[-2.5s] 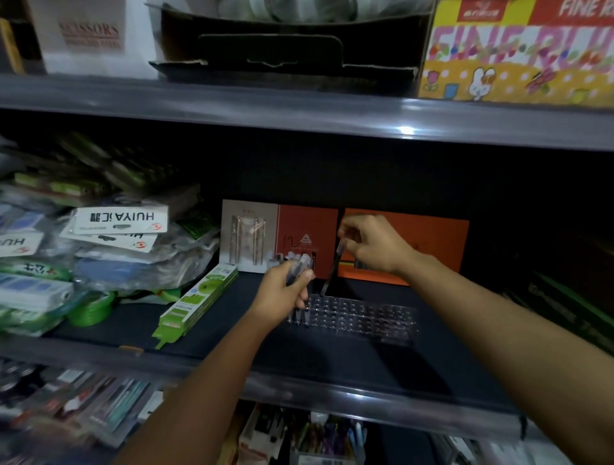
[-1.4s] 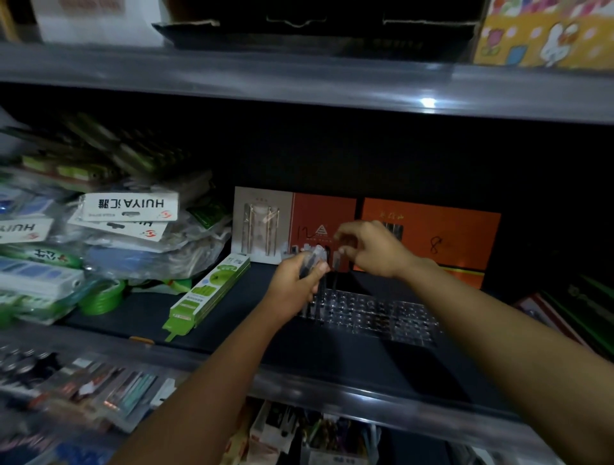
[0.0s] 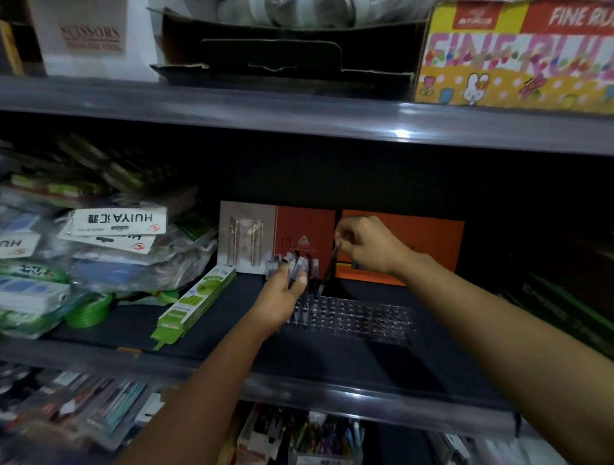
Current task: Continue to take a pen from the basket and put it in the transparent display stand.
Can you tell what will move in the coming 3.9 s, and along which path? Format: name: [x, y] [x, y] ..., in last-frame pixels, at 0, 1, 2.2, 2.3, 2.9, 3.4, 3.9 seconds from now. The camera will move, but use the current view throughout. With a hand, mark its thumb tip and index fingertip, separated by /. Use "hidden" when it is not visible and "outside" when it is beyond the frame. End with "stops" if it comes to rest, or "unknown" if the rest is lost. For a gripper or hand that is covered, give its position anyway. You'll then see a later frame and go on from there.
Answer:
bunch of black pens: [295, 272] [288, 278] [283, 278] [280, 279] [283, 281] [287, 281] [307, 285]
black pen with clear cap: [328, 269] [316, 280] hidden hidden hidden hidden hidden
black pen with clear cap: hidden hidden [318, 270] [326, 265] [318, 283] [314, 287] hidden
left hand: [305, 270]/[290, 253] [297, 277]/[302, 279] [294, 274]/[300, 280] [290, 273]/[295, 283] [292, 277]/[287, 287] [296, 280]/[295, 286] [322, 282]/[324, 292]
right hand: [340, 239]/[339, 244] [323, 260]/[324, 264] [338, 237]/[336, 238] [343, 234]/[340, 236] [326, 257]/[324, 260] [317, 271]/[315, 267] [323, 267]/[322, 268]

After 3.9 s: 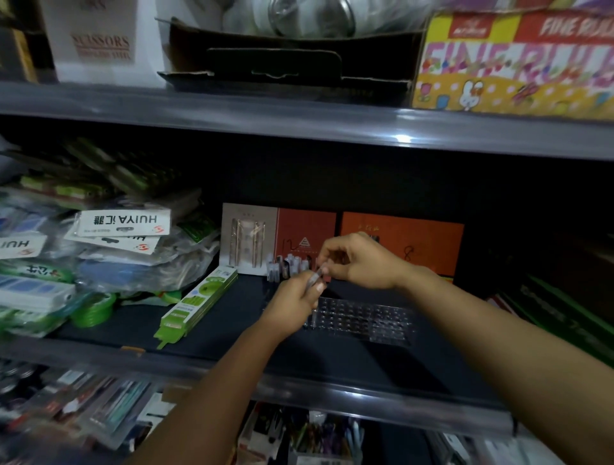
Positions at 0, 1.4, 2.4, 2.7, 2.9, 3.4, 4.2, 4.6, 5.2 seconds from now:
black pen with clear cap: [314, 279] [327, 278] hidden hidden hidden hidden hidden hidden hidden
black pen with clear cap: hidden hidden hidden [315, 281] [319, 276] [342, 275] [333, 275] [327, 284] [325, 284]
left hand: [321, 283]/[323, 292] [311, 284]/[308, 290] [313, 281]/[313, 281] [326, 281]/[325, 285] [322, 284]/[324, 288] [292, 313]/[295, 318] [295, 316]/[297, 323] [291, 317]/[295, 323] [282, 312]/[282, 320]
right hand: [322, 268]/[321, 269] [334, 259]/[333, 260] [320, 266]/[319, 263] [320, 272]/[323, 270] [334, 264]/[333, 260] [359, 247]/[359, 245] [340, 251]/[339, 249] [334, 265]/[330, 268] [334, 267]/[321, 258]

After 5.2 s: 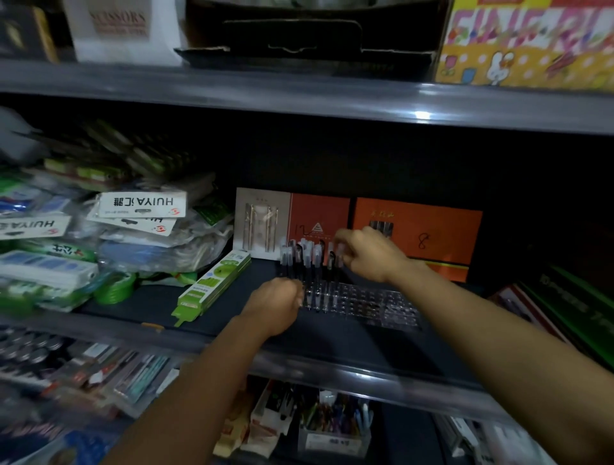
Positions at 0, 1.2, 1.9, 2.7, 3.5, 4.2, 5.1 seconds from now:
bunch of black pens: hidden hidden hidden outside outside [184, 386] [326, 280]
left hand: [295, 294]/[295, 302] outside outside outside outside [195, 412]/[189, 415] [333, 302]/[334, 299]
right hand: [348, 251]/[335, 242] outside outside outside outside [219, 349]/[214, 332] [383, 229]/[379, 234]

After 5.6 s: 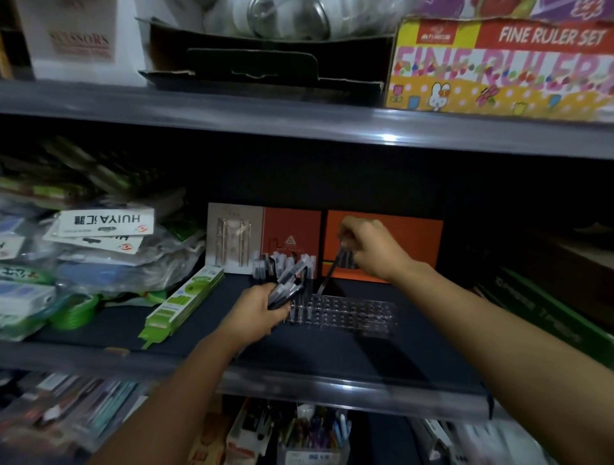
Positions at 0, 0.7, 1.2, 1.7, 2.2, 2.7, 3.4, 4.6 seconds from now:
bunch of black pens: [286, 287] [284, 286] [284, 290] [293, 291] [295, 289] [296, 278] [293, 282] [305, 287]
black pen with clear cap: [331, 270] [316, 273] hidden hidden hidden hidden hidden hidden
black pen with clear cap: hidden hidden hidden [301, 271] [334, 244] [332, 267] [321, 277] hidden
left hand: [291, 302]/[291, 292] [289, 302]/[288, 300] [288, 305]/[287, 304] [300, 304]/[300, 303] [303, 300]/[302, 299] [305, 287]/[305, 288] [303, 290]/[303, 292] [312, 296]/[311, 287]
right hand: [360, 246]/[341, 240] [337, 247]/[322, 247] [313, 268]/[311, 271] [310, 268]/[307, 259] [360, 212]/[355, 215] [346, 237]/[340, 237] [331, 262]/[321, 260] [330, 238]/[330, 241]

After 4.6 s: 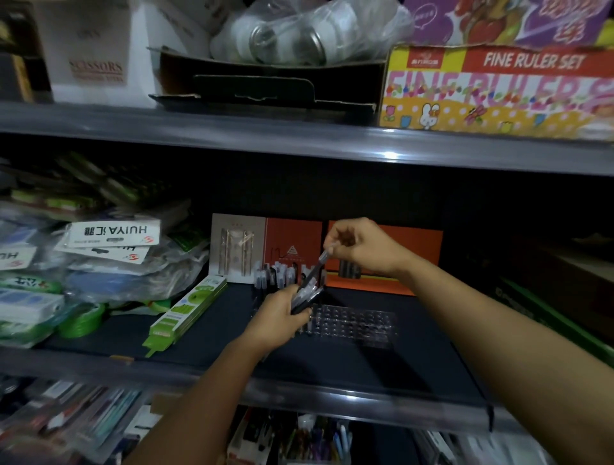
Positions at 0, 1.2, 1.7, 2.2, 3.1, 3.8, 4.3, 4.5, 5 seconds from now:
bunch of black pens: [304, 296] [293, 297] [292, 294] [306, 293] [287, 300] [290, 297] [293, 296] [295, 293] [313, 293]
black pen with clear cap: [315, 271] [322, 286] hidden hidden hidden hidden hidden hidden hidden
black pen with clear cap: hidden hidden hidden [315, 286] [337, 273] [325, 290] [319, 289] hidden hidden
left hand: [311, 305]/[311, 297] [301, 304]/[302, 303] [301, 301]/[303, 303] [315, 299]/[319, 302] [295, 307]/[293, 311] [298, 302]/[296, 307] [300, 302]/[300, 308] [302, 301]/[305, 306] [329, 298]/[331, 300]
right hand: [329, 249]/[329, 251] [333, 265]/[327, 266] [327, 277]/[317, 273] [326, 285]/[315, 276] [367, 250]/[360, 250] [339, 267]/[329, 262] [333, 278]/[322, 277] [321, 274]/[315, 269] [327, 274]/[323, 271]

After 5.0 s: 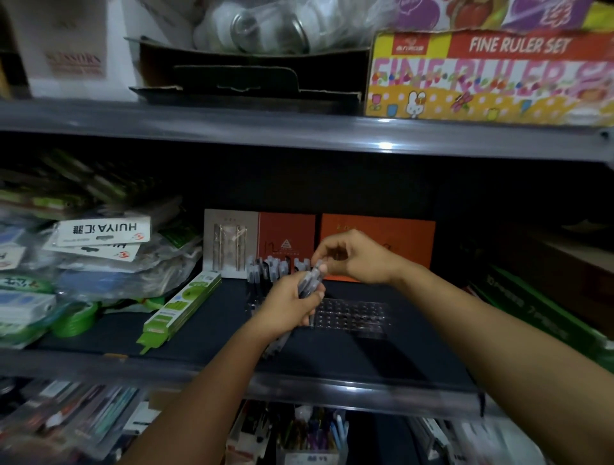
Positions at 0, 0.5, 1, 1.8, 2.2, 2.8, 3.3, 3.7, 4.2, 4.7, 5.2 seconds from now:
bunch of black pens: [305, 287] [303, 281] [297, 277] [299, 276] [298, 277] [304, 273] [288, 272] [289, 278] [281, 288] [278, 284] [283, 289]
black pen with clear cap: [313, 277] [328, 245] [343, 254] [324, 277] [319, 281] hidden hidden hidden hidden hidden hidden
black pen with clear cap: hidden hidden hidden hidden hidden [316, 266] [335, 267] [336, 273] [329, 275] [322, 282] hidden
left hand: [321, 291]/[323, 292] [315, 286]/[318, 285] [308, 282]/[310, 281] [309, 280]/[311, 279] [309, 282]/[311, 283] [321, 273]/[324, 275] [302, 265]/[298, 275] [303, 276]/[302, 285] [294, 285]/[294, 293] [292, 282]/[293, 291] [298, 291]/[298, 296]
right hand: [318, 267]/[314, 264] [341, 225]/[340, 223] [354, 225]/[356, 227] [324, 259]/[325, 255] [319, 265]/[317, 264] [321, 257]/[319, 257] [355, 239]/[353, 237] [353, 245]/[350, 248] [342, 250]/[339, 251] [331, 271]/[324, 268] [304, 265]/[301, 261]

